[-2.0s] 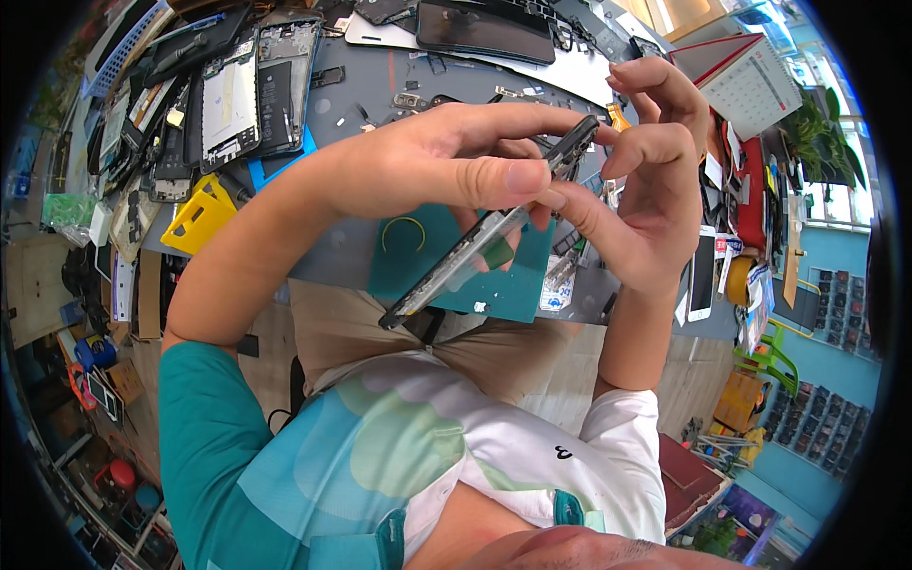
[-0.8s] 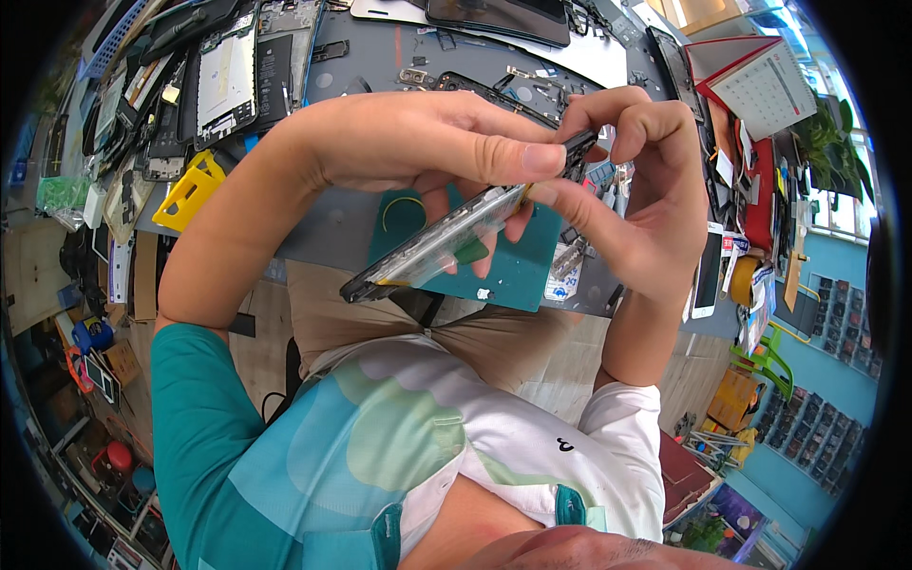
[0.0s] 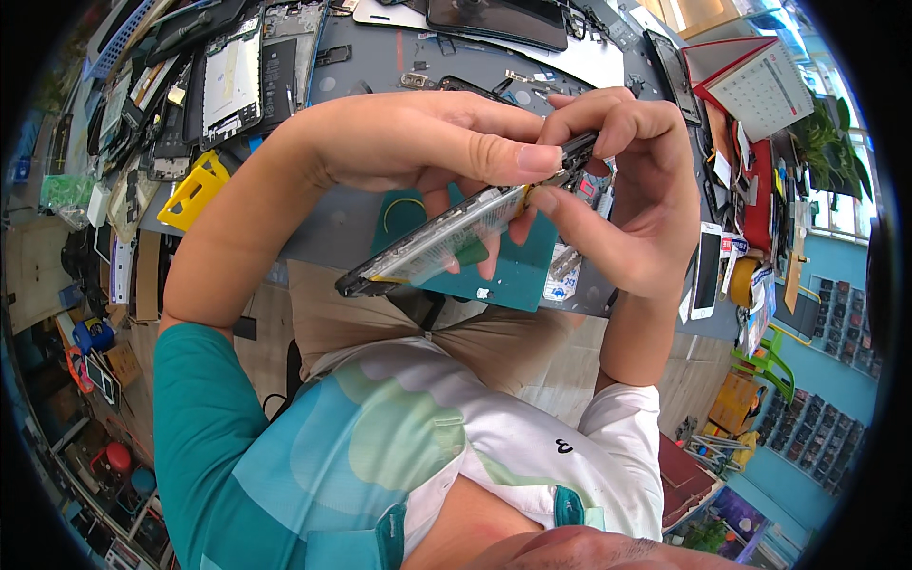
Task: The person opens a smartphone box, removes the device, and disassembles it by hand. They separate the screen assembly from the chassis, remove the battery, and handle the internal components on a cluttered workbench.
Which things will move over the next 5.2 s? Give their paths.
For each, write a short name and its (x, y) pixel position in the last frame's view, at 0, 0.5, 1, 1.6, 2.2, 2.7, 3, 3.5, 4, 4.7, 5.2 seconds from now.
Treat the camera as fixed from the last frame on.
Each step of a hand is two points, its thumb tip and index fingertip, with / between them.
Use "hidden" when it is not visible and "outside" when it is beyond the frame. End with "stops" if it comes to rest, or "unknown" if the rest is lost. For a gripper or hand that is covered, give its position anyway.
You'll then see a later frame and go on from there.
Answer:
opened smartphone with exposed battery: (469, 221) (466, 227) (462, 225) (470, 207) (446, 60) (460, 35) (493, 38) (515, 93) (518, 101) (536, 105) (538, 106)
left hand: (563, 160)/(552, 206) (562, 159)/(559, 202) (550, 147)/(557, 187) (545, 133)/(551, 151) outside outside (525, 72)/outside (521, 140)/outside (531, 169)/outside (554, 185)/(547, 11) (552, 189)/(557, 20)
right hand: (540, 199)/(603, 141) (544, 201)/(606, 144) (544, 191)/(595, 132) (532, 182)/(578, 130) (627, 77)/(628, 72) (475, 159)/(519, 63) (502, 135)/(527, 72) (559, 141)/(579, 68) (563, 147)/(564, 68) (569, 145)/(558, 84) (569, 149)/(560, 87)

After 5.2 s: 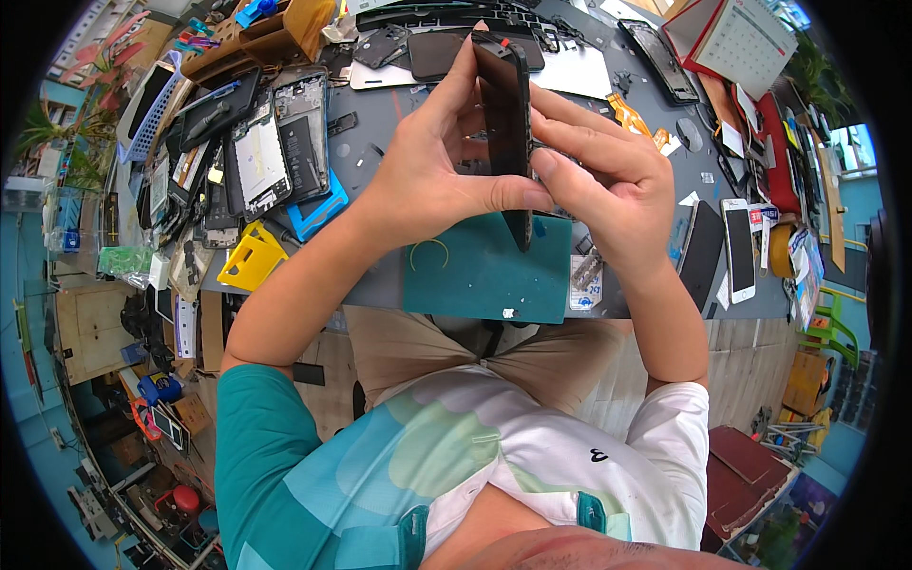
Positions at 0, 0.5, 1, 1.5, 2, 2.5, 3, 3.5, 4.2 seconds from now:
opened smartphone with exposed battery: (510, 135) (509, 136) (508, 136) (510, 136) (510, 135) (508, 136) (504, 136) (494, 137) (481, 131)
left hand: (543, 206)/(510, 48) (540, 207)/(508, 49) (545, 208)/(503, 43) (543, 208)/(494, 35) (540, 212)/(496, 36) (538, 207)/(494, 35) (531, 203)/(478, 33) (515, 199)/(465, 37) (517, 188)/(456, 37)

